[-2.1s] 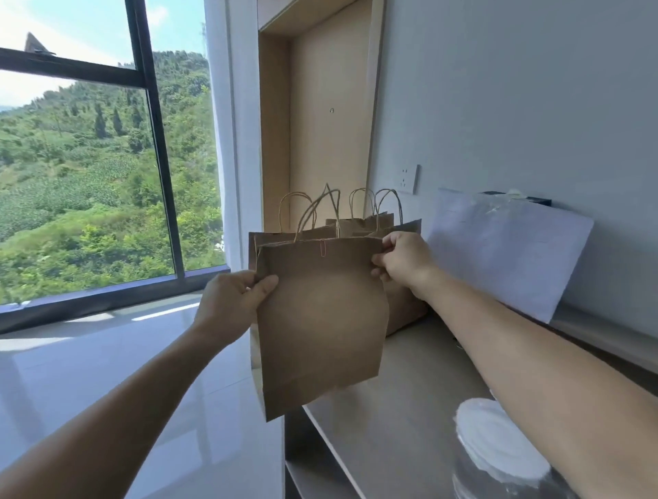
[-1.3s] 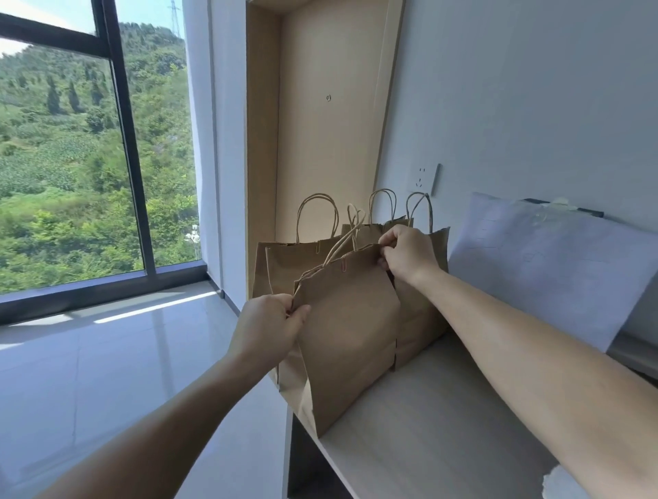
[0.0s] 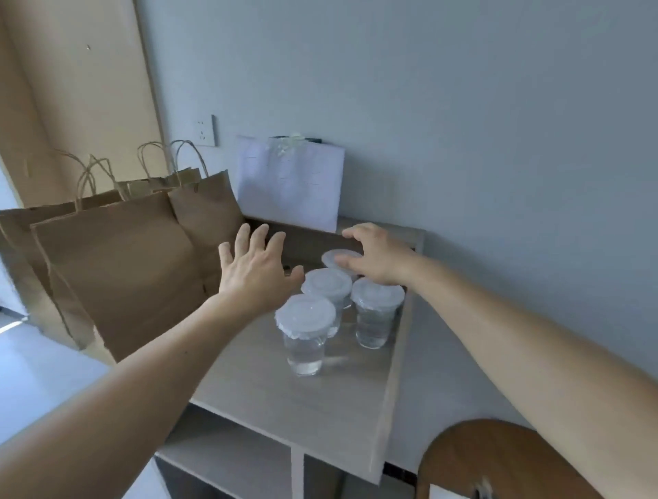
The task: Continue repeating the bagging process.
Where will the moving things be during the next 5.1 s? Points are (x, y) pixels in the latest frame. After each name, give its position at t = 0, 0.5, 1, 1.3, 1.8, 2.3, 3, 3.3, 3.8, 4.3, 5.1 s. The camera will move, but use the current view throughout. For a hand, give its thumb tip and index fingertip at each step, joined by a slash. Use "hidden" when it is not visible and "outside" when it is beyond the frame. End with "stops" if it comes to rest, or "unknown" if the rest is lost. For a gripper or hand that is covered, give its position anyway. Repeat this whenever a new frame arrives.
left hand: (300, 262)/(277, 227) (560, 341)/(531, 297) outside outside outside outside outside outside outside outside outside/(616, 456)
right hand: (335, 258)/(344, 232) (602, 361)/(606, 335) outside outside outside outside outside outside outside outside outside

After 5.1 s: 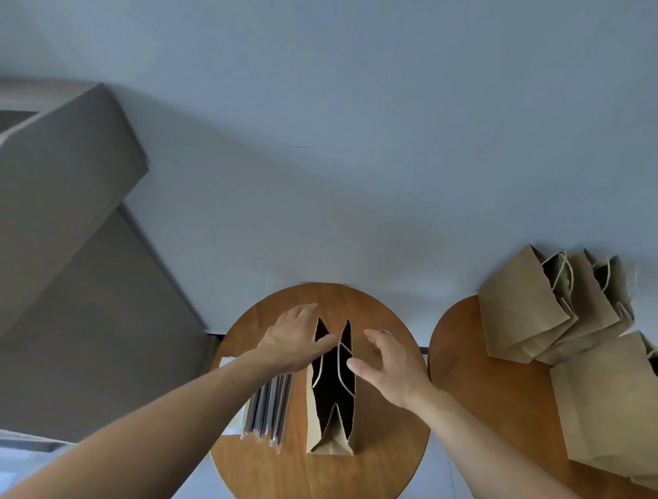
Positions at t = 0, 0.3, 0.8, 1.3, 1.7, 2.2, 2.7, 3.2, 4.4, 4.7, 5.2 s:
brown paper bag: (332, 396) (332, 396) (332, 396) (332, 396) (332, 396) (332, 396) (332, 396) (332, 396) (325, 385) (329, 388) (339, 383)
clear lidded plastic cup: hidden hidden outside outside outside outside outside (115, 141) (331, 303) (335, 341) (323, 380)
left hand: (334, 334)/(314, 300) (318, 306)/(300, 278) (193, 238)/(163, 207) outside outside outside outside (38, 139)/(20, 102) (334, 381)/(315, 364) (312, 368)/(314, 380) (303, 378)/(309, 387)
right hand: (348, 358)/(363, 327) (335, 317)/(348, 287) (240, 250)/(248, 218) outside outside outside outside (78, 149)/(84, 63) (319, 318)/(332, 270) (327, 367)/(323, 310) (328, 401)/(324, 356)

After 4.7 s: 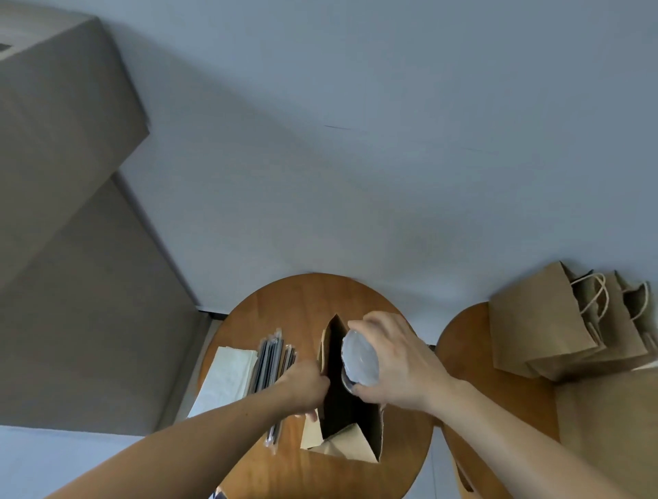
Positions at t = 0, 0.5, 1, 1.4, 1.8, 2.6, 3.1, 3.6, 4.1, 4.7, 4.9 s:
brown paper bag: (344, 406) (356, 401) (345, 405) (344, 403) (344, 405) (332, 400) stops
clear lidded plastic cup: (359, 360) (335, 393) (327, 400) (318, 401) (335, 398) stops
white paper napkin: (224, 381) (224, 381) (224, 381) (224, 381) (224, 381) (224, 381) (224, 381) (222, 382) (218, 390) (222, 396) (223, 397)
left hand: (323, 377)/(323, 390) (313, 388)/(319, 398) (297, 398)/(302, 408) (305, 389)/(306, 399) (305, 405)/(310, 359) (225, 328)/(217, 333) (187, 377)/(184, 360) (184, 390)/(183, 375) (205, 382)/(199, 386) (218, 396)/(216, 398) (218, 395)/(217, 396)
right hand: (349, 389)/(347, 323) (339, 417)/(336, 365) (325, 418)/(329, 373) (316, 421)/(320, 374) (338, 396)/(350, 397) (262, 326)/(268, 322) (224, 387)/(233, 398) (230, 394)/(237, 406) (225, 392)/(229, 380) (279, 414)/(289, 407) (276, 417)/(286, 409)

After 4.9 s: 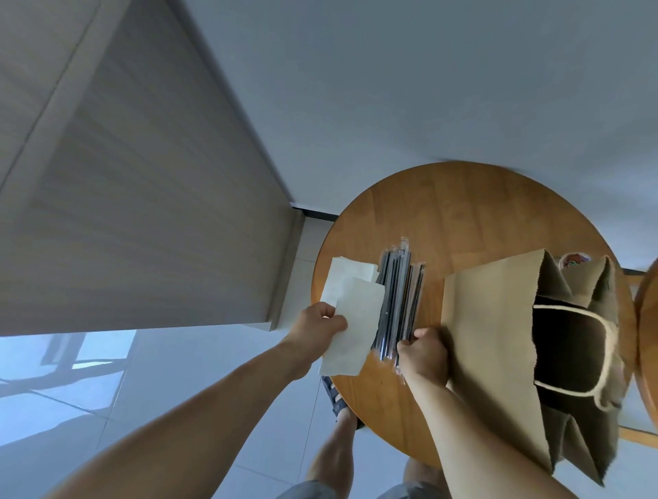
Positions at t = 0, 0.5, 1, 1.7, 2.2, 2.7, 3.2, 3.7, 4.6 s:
brown paper bag: (524, 358) (524, 358) (524, 358) (524, 358) (519, 359) (539, 366) (549, 367) (547, 365) (556, 364)
white paper napkin: (354, 326) (366, 301) (430, 284) outside outside outside (513, 360) (509, 350) (568, 373)
wrapped black straw: (412, 314) (402, 294) (433, 279) (643, 239) outside outside (511, 339) (504, 333) (558, 392)
left hand: (343, 319)/(342, 319) (358, 290)/(356, 290) (446, 278)/(435, 280) outside/(637, 223) (569, 418)/(503, 307) (494, 325)/(489, 341) (478, 332)/(484, 354) (477, 346)/(484, 360) (550, 342)/(528, 348)
right hand: (404, 342)/(415, 333) (389, 324)/(392, 311) (419, 320)/(423, 315) (606, 280)/(602, 248) outside (649, 270)/(645, 260) (521, 365)/(503, 353) (521, 343)/(515, 340) outside

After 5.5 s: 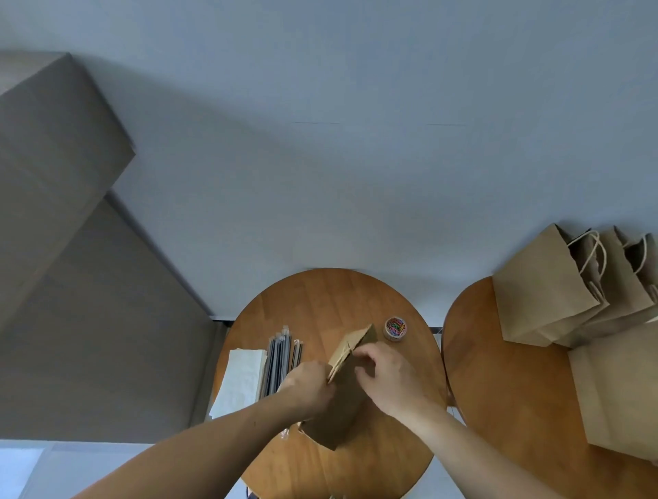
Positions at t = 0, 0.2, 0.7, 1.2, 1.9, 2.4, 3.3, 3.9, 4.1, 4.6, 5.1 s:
brown paper bag: (341, 396) (344, 395) (362, 385) (374, 363) (376, 354) (377, 347) (372, 367) (355, 384) (353, 386) (363, 390) (362, 390)
green paper clip: hidden hidden hidden hidden hidden hidden (388, 299) (379, 324) (374, 336) (365, 354) hidden
left hand: (332, 375)/(330, 387) (336, 368)/(332, 387) (347, 370)/(348, 362) (353, 344)/(344, 353) (353, 343)/(349, 350) (354, 344)/(352, 351) (356, 348)/(351, 356) (351, 357)/(343, 361) (349, 356)/(342, 359) (355, 358)/(347, 360) (357, 357)/(350, 357)
right hand: (355, 365)/(351, 352) (364, 373)/(360, 349) (369, 368)/(380, 368) (386, 328)/(384, 344) (397, 326)/(398, 331) (399, 319)/(398, 326) (385, 307)/(390, 296) (371, 331)/(375, 322) (366, 343)/(371, 331) (367, 356)/(362, 355) (365, 353)/(361, 351)

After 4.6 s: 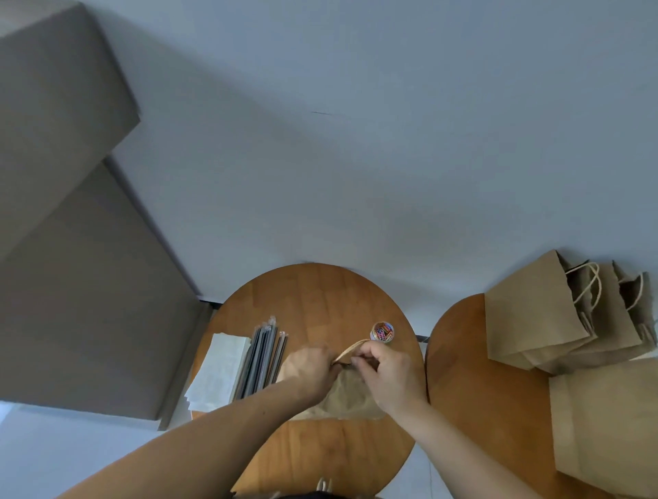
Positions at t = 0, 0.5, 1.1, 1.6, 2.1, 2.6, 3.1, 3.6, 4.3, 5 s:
brown paper bag: (344, 394) (341, 394) (342, 393) (342, 393) (342, 392) (345, 393) (341, 381) (248, 372) hidden hidden
green paper clip: (351, 357) hidden hidden hidden (352, 368) (346, 373) (340, 349) (226, 313) hidden hidden
left hand: (340, 359)/(331, 360) (342, 359)/(334, 358) (343, 352)/(337, 359) (341, 355)/(338, 359) (335, 364)/(332, 357) (296, 386)/(292, 397) (287, 372)/(286, 385) (151, 368)/(166, 375) unknown
right hand: (353, 360)/(347, 358) (351, 356)/(347, 354) (349, 352)/(346, 352) (348, 357)/(348, 358) (361, 354)/(359, 351) (386, 379)/(385, 368) (383, 354)/(392, 368) (308, 302)/(308, 312) unknown

